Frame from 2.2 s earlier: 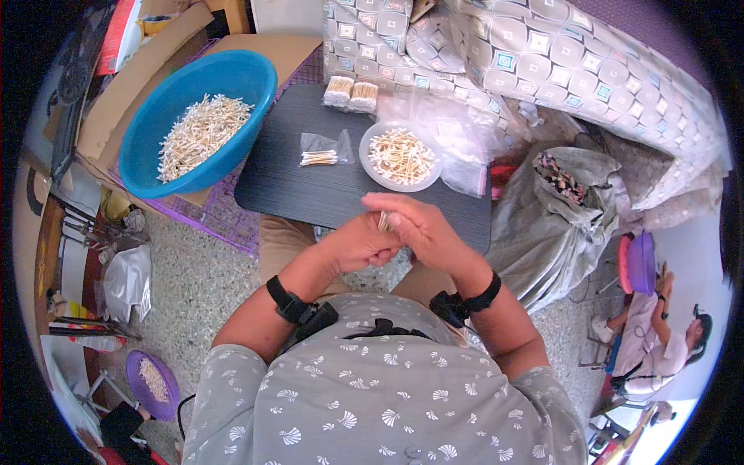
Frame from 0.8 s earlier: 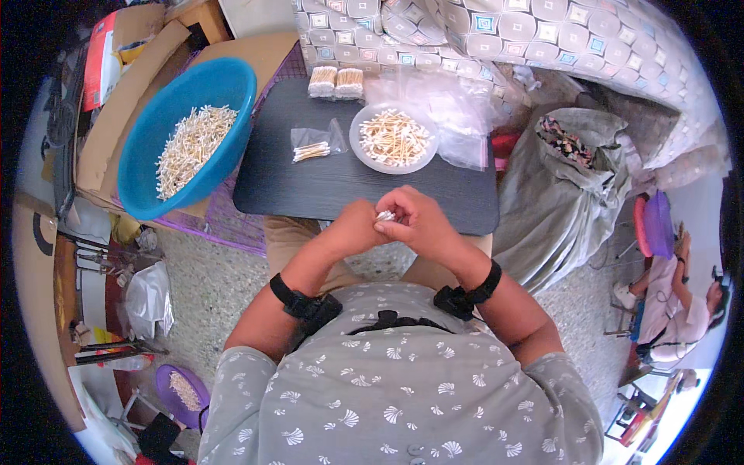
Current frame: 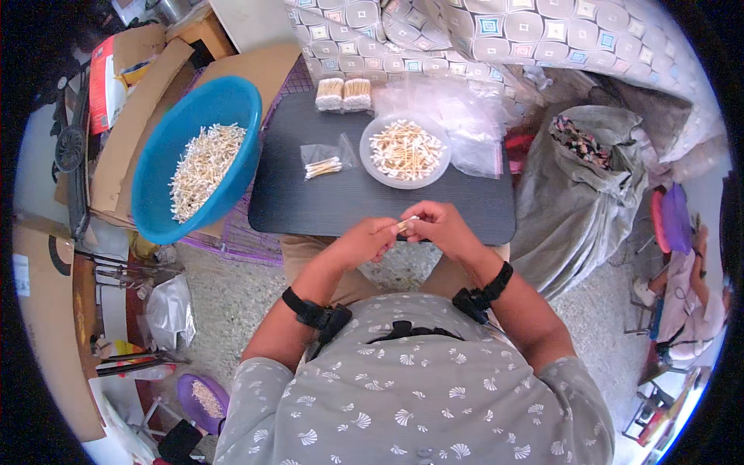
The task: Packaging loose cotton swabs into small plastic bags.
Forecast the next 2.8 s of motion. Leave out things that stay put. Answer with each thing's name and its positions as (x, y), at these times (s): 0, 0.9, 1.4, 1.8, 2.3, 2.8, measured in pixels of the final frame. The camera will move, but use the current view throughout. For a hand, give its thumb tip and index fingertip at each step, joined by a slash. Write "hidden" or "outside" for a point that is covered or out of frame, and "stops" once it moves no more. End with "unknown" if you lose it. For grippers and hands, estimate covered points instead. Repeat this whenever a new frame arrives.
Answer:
small bundle of cotton swabs: (406, 224) (395, 205) stops
small clear plastic bag with swabs: (327, 160) (327, 160) (327, 160) (333, 166) (345, 184) (353, 185)
left hand: (397, 226)/(393, 243) (377, 172)/(382, 173) (310, 143)/(312, 132) (321, 161)/(325, 159) (328, 165)/(338, 159) (350, 171)/(362, 166)
right hand: (409, 224)/(406, 220) (410, 197)/(406, 197) (409, 201)/(407, 200) stops

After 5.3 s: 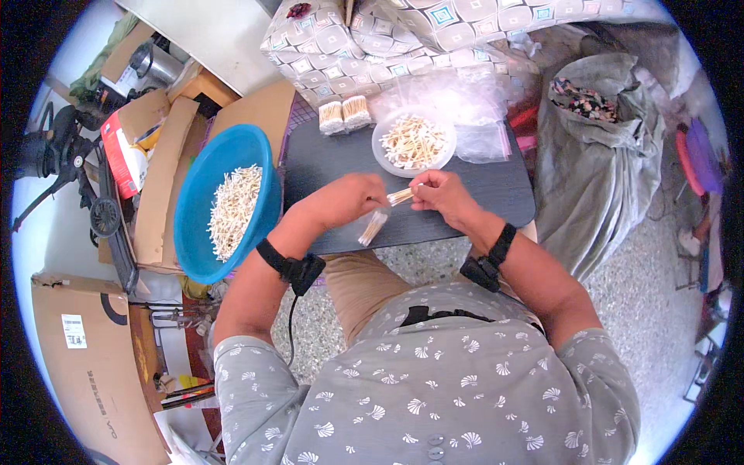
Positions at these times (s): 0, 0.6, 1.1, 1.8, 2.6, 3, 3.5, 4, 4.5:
small clear plastic bag with swabs: (374, 224) (375, 221) (378, 220) (375, 216) (371, 218) (362, 220) (341, 201) (347, 171) (336, 156)
left hand: (378, 209)/(381, 205) (375, 206)/(378, 200) (382, 204)/(382, 199) (381, 204)/(382, 197) (376, 206)/(378, 199) (372, 205)/(372, 199) (349, 180)/(345, 177) (353, 154)/(349, 156) (383, 149)/(385, 141)
right hand: (413, 189)/(412, 189) (408, 191)/(406, 192) (401, 200)/(401, 199) (397, 202)/(393, 197) (399, 205)/(396, 198) (391, 212)/(386, 203) (445, 203)/(439, 197) stops

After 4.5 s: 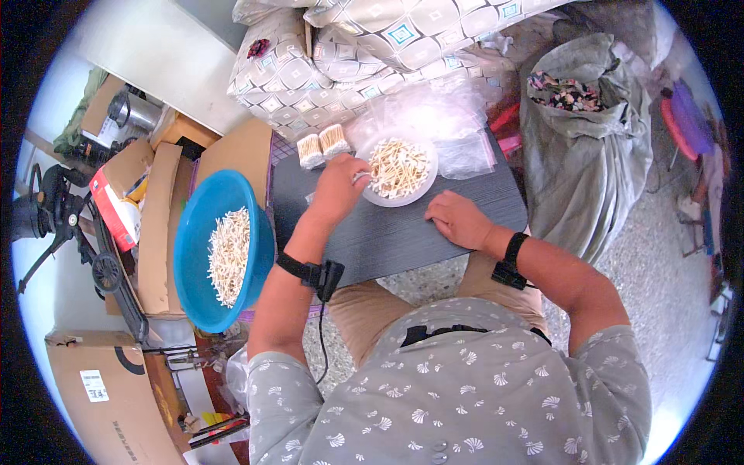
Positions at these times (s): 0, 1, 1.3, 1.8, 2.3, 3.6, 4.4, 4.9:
single cotton swab: hidden hidden hidden (401, 209) (409, 223) (416, 218) (406, 235) (400, 235)
left hand: (364, 179)/(365, 171) (375, 174)/(374, 171) (358, 183)/(356, 178) (392, 211)/(392, 202) (396, 222)/(403, 214) (408, 235)/(411, 233) (404, 236)/(414, 229) (400, 237)/(409, 233)
right hand: (436, 222)/(431, 218) (436, 223)/(430, 218) (437, 216)/(430, 212) (418, 217)/(414, 221) (416, 231)/(417, 229) (416, 231)/(414, 229) (411, 250)/(420, 248) (417, 246)/(420, 245)

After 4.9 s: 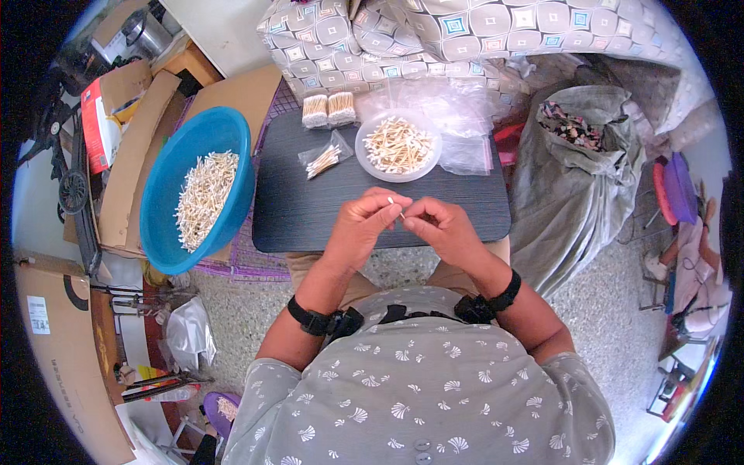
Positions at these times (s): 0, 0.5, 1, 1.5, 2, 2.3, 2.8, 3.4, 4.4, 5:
single cotton swab: (396, 208) (400, 208) (357, 184) (364, 194) (366, 198) (367, 199) (365, 199) (366, 196) (355, 199) (362, 210)
single cotton swab: hidden hidden hidden hidden hidden hidden hidden (439, 128) (395, 204) (398, 208)
left hand: (398, 209)/(405, 208) (398, 208)/(408, 211) (363, 186)/(365, 182) (364, 196)/(365, 189) (365, 198)/(366, 192) (366, 199)/(367, 192) (366, 199)/(367, 192) (367, 196)/(367, 190) (383, 200)/(390, 194) (392, 210)/(397, 202)
right hand: (409, 223)/(411, 223) (407, 227)/(414, 224) (443, 177)/(441, 166) (430, 162)/(427, 151) (419, 140)/(415, 132) (403, 133)/(400, 126) (406, 140)/(408, 137) (433, 128)/(436, 125) (407, 210)/(403, 214) (407, 216)/(406, 215)

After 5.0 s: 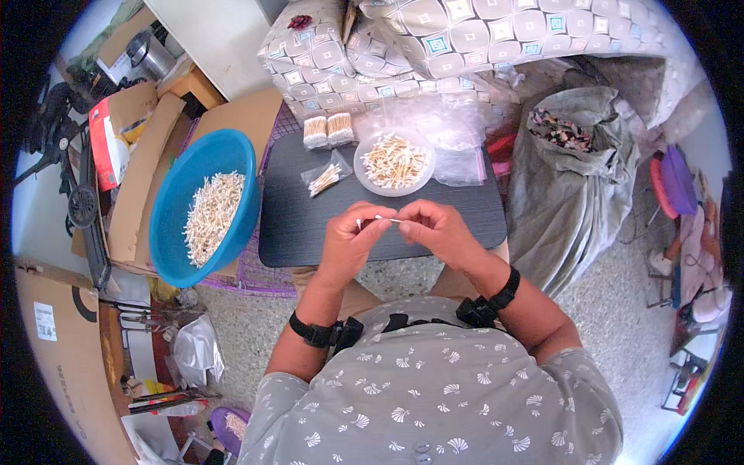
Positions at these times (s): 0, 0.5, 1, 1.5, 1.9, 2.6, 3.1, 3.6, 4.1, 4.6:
single cotton swab: (359, 223) (363, 223) (362, 221) (364, 223) (362, 221) (381, 220) (378, 213) (356, 206) (366, 212) (367, 210)
single cotton swab: (393, 220) (406, 213) (403, 216) (391, 224) (390, 223) (392, 220) (383, 221) hidden hidden hidden
left hand: (387, 222)/(392, 214) (384, 218)/(393, 215) (385, 220)/(390, 218) (385, 220)/(395, 220) (384, 219)/(392, 219) (397, 222)/(405, 226) (384, 210)/(398, 225) (360, 204)/(364, 203) (367, 211)/(370, 203) (368, 210)/(371, 203)
right hand: (403, 227)/(402, 226) (409, 219)/(410, 215) (405, 225)/(404, 225) (397, 236)/(405, 238) (399, 239)/(403, 238) (398, 243)/(407, 239) (399, 242)/(406, 234) (415, 170)/(414, 164) (386, 155)/(388, 150) (390, 143)/(390, 139)

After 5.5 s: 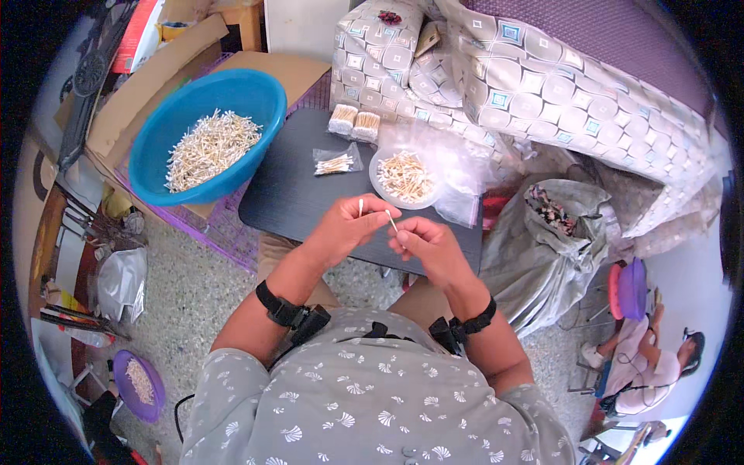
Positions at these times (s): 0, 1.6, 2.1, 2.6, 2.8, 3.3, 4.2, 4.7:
single cotton swab: (360, 207) (365, 211) (366, 216) (371, 216) (375, 217) (379, 217) (354, 203) (354, 203)
single cotton swab: (393, 222) (409, 228) (395, 226) (394, 223) (391, 221) (382, 220) hidden hidden
left hand: (387, 217)/(394, 216) (397, 225)/(400, 224) (394, 221)/(401, 224) (396, 223)/(402, 226) (396, 223)/(400, 231) (393, 220)/(393, 238) (356, 200)/(360, 196) (356, 201)/(361, 195)
right hand: (399, 232)/(395, 236) (406, 233)/(407, 233) (397, 242)/(399, 241) (399, 241)/(403, 239) (395, 240)/(403, 232) (387, 244)/(400, 226) (426, 181)/(425, 175) (414, 168)/(414, 165)

